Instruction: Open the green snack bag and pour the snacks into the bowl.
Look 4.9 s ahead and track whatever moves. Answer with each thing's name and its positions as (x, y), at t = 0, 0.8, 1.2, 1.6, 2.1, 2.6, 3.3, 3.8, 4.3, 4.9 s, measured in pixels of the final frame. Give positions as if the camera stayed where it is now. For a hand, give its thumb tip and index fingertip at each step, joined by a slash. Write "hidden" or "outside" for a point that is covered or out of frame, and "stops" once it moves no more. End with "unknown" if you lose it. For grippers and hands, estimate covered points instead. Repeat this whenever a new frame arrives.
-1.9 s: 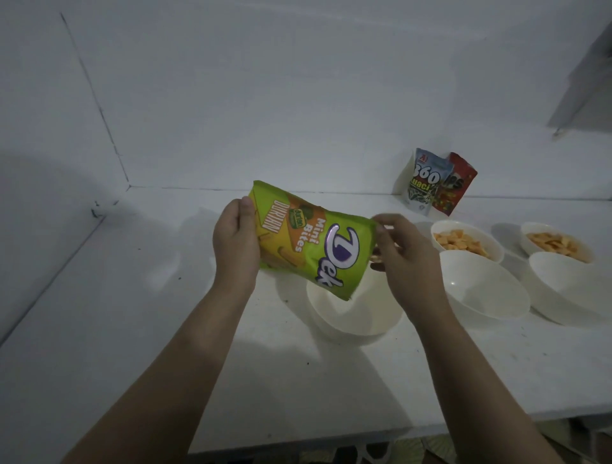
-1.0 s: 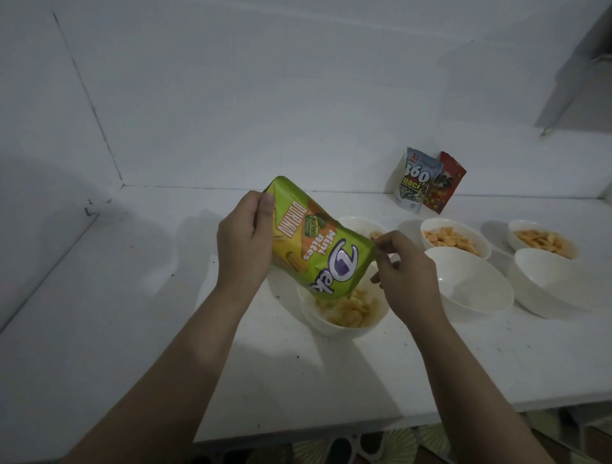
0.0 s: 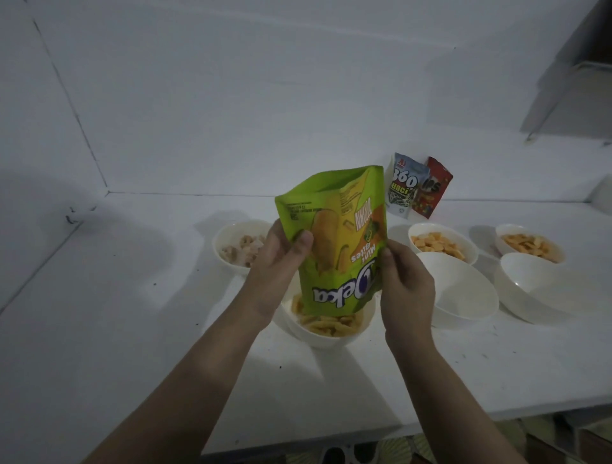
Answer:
green Deka snack bag: (338, 241) (347, 247) (342, 257) (364, 227) (341, 233) (364, 212) outside outside outside outside
left hand: (317, 230)/(313, 216) (318, 215)/(324, 217) (315, 201)/(313, 209) (321, 246)/(325, 236) (293, 245)/(293, 231) (311, 213)/(311, 217) (600, 268)/outside outside outside outside
right hand: (389, 254)/(376, 245) (381, 203)/(375, 204) (365, 221)/(362, 217) (391, 195)/(382, 197) (369, 196)/(360, 201) (385, 261)/(387, 256) outside outside outside outside

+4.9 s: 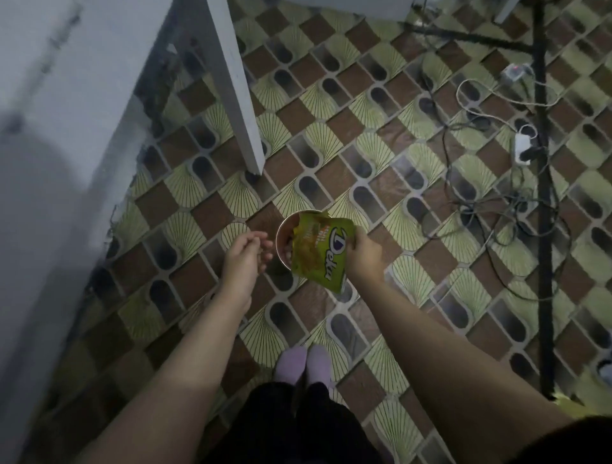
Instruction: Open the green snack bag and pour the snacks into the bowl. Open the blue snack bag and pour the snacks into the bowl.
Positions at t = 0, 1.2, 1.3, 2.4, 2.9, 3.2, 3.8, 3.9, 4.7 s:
green Deka snack bag: (321, 250) (337, 350) (337, 350) hidden hidden hidden hidden hidden hidden
left hand: (255, 241)/(267, 236) outside unknown
right hand: (357, 240)/(350, 240) outside/(226, 68) unknown

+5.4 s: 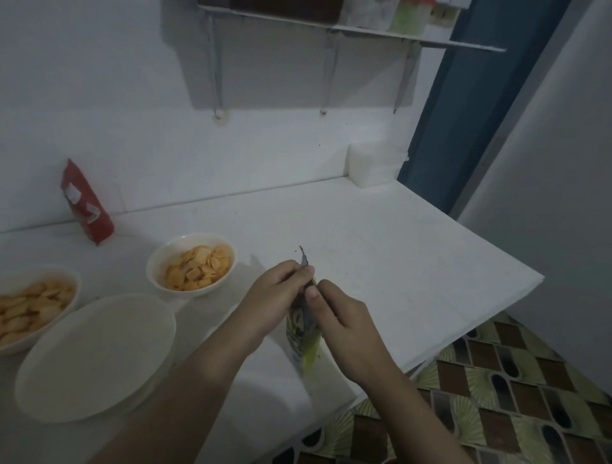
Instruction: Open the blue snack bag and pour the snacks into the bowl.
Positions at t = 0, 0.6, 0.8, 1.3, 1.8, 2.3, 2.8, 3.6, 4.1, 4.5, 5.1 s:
blue 360 Kuaci snack bag: (303, 316) (302, 319) (303, 321) (300, 322) (305, 330) (306, 328) (303, 305) (255, 254) outside outside outside
left hand: (317, 266)/(309, 289) (309, 270)/(310, 293) (302, 275)/(308, 297) (301, 279)/(306, 294) (307, 285)/(308, 306) (302, 289)/(303, 310) (291, 280)/(287, 300) (232, 258)/(242, 257) outside outside outside
right hand: (305, 287)/(312, 318) (310, 280)/(310, 313) (308, 284)/(307, 317) (313, 286)/(300, 312) (305, 303)/(305, 319) (308, 306)/(308, 319) (332, 284)/(344, 301) (300, 253)/(305, 270) outside outside outside

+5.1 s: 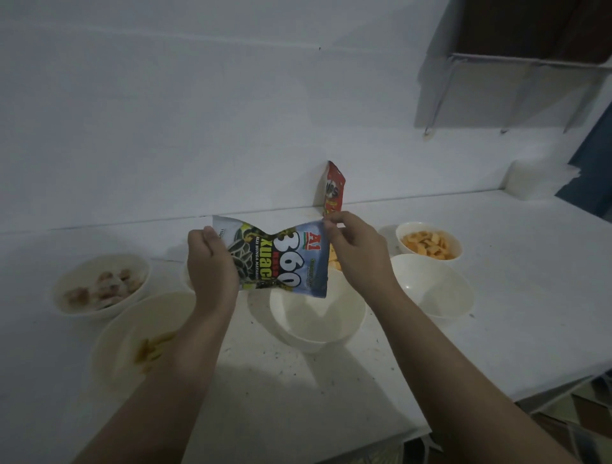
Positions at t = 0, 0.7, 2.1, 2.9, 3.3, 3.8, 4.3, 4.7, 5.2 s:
left hand: (204, 228)/(217, 243) (206, 215)/(215, 234) (203, 216)/(213, 234) (209, 213)/(217, 232) (211, 210)/(219, 228) (203, 210)/(211, 227) (215, 211)/(222, 227) (215, 208)/(222, 224) (225, 207)/(231, 221)
right hand: (331, 221)/(322, 224) (331, 244)/(326, 244) (328, 243)/(324, 242) (332, 243)/(328, 243) (331, 246)/(329, 248) (327, 251)/(325, 253) (334, 253)/(332, 259) (338, 245)/(336, 250) (342, 253)/(337, 257)

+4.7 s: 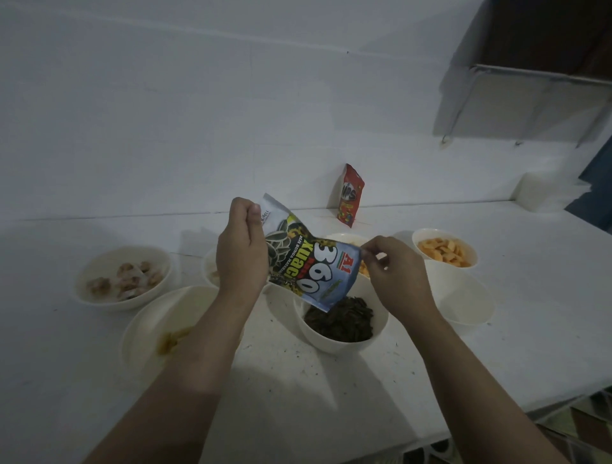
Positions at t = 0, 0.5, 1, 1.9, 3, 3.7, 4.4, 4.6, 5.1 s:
blue 360 Kuaci snack bag: (306, 256) (309, 256) (326, 244) (357, 264) (362, 240) (365, 223) outside outside outside
left hand: (252, 204)/(256, 220) (263, 203)/(266, 218) (290, 217)/(270, 207) (340, 246)/(347, 236) (336, 223)/(343, 219) (332, 221)/(339, 226) (593, 283)/(599, 283) outside outside
right hand: (368, 247)/(364, 252) (370, 255)/(365, 259) (378, 250)/(362, 248) (389, 241)/(376, 230) (396, 223)/(385, 216) (413, 260)/(409, 257) outside outside outside

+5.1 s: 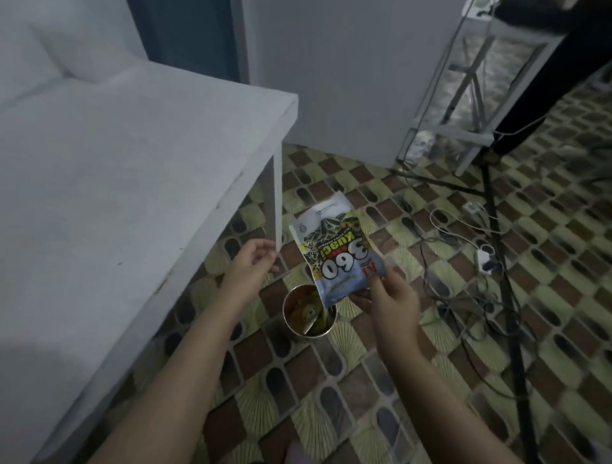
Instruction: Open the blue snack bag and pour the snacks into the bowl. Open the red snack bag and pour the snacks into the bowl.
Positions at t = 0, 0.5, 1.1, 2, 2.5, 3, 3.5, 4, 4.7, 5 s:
blue 360 Kuaci snack bag: (335, 250) (319, 303) (301, 307) hidden hidden hidden hidden hidden hidden hidden
red Nips snack bag: outside outside outside outside outside outside outside outside outside (27, 202)
left hand: (273, 249)/(277, 243) (281, 299)/(284, 291) (283, 305)/(287, 300) outside unknown
right hand: (371, 272)/(363, 262) (338, 310)/(332, 311) (322, 308)/(321, 298) (11, 112)/(4, 155) unknown

